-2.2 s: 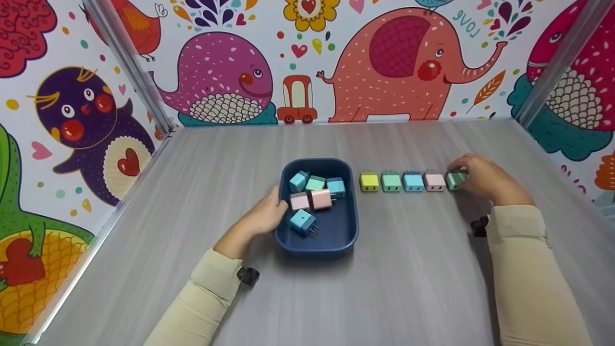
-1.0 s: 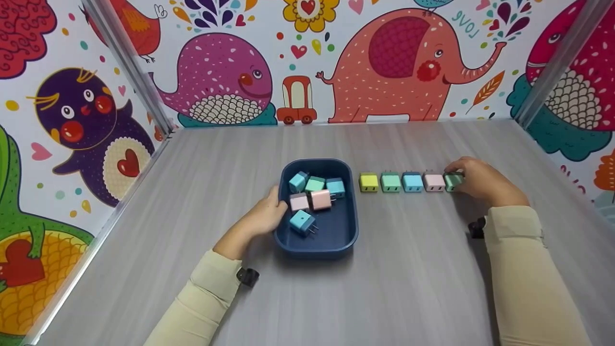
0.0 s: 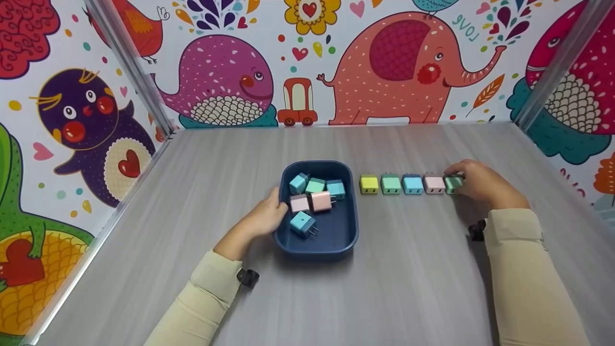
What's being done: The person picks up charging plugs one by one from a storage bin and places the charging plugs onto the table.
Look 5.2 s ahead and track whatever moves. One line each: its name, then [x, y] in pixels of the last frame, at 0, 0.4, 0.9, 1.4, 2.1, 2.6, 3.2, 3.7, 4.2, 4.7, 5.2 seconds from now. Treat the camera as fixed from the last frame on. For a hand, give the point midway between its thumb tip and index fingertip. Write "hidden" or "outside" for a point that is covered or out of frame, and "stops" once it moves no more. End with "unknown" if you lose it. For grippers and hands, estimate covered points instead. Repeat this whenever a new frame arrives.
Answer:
right hand: [446, 188] [445, 189] [444, 189] [446, 188] [449, 179] [435, 167] [416, 166] [384, 180] [359, 197] [339, 215] [309, 226]

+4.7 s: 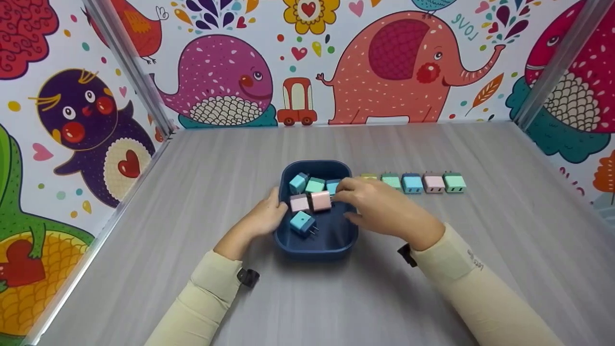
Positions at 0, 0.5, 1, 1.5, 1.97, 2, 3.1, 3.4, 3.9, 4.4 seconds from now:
turquoise blue charging plug: [303, 223] [303, 223] [301, 221] [299, 222] [301, 226] [302, 227] [307, 232] [306, 230] [311, 230] [313, 231]
right hand: [339, 215] [309, 226] [305, 226] [303, 227] [308, 229] [309, 229] [309, 228] [307, 232] [313, 230] [313, 230]

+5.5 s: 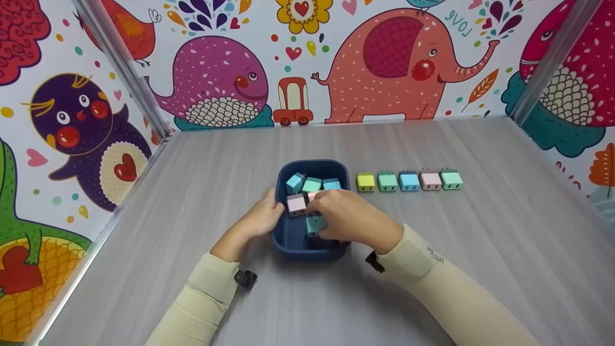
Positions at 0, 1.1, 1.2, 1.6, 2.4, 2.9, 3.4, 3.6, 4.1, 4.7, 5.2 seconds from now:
turquoise blue charging plug: [315, 226] [347, 193] [351, 189] [364, 186] [370, 195] [369, 202] stops
right hand: [311, 229] [342, 198] [346, 195] [360, 190] [368, 197] [367, 203] stops

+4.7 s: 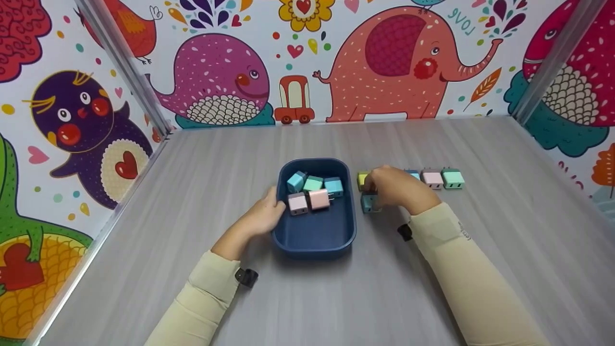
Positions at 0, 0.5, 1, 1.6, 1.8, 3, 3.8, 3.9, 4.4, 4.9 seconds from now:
salmon pink charging plug: [319, 199] [319, 199] [319, 199] [319, 199] [319, 199] [317, 205] [320, 219] stops
right hand: [369, 203] [370, 204] [369, 203] [366, 188] [359, 185] [315, 216] [317, 221] [316, 217] [319, 220] [313, 226]

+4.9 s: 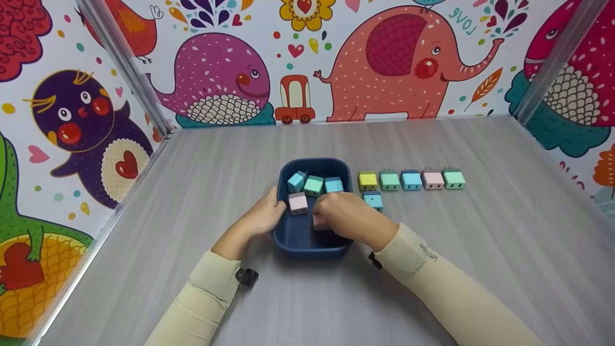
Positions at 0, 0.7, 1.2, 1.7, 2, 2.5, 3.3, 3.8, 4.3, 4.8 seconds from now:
salmon pink charging plug: [320, 222] [320, 223] [320, 225] [319, 219] [320, 216] [332, 204] [365, 189] [386, 191] [396, 194] [396, 199]
right hand: [313, 226] [316, 227] [319, 228] [315, 225] [316, 224] [330, 214] [360, 196] [380, 201] [389, 198] [391, 201]

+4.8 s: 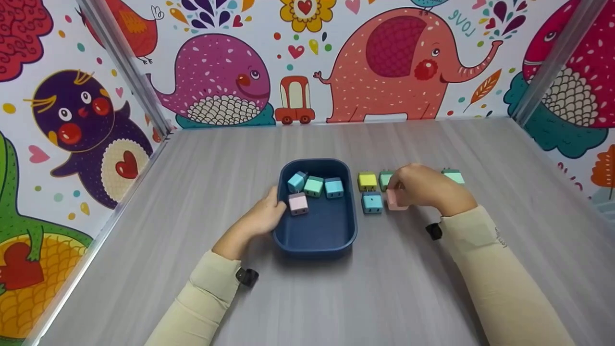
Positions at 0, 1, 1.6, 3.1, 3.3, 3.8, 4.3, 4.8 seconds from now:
right hand: [391, 201] [391, 206] [390, 205] [393, 198] [396, 193] [397, 185] [389, 180] [349, 190]

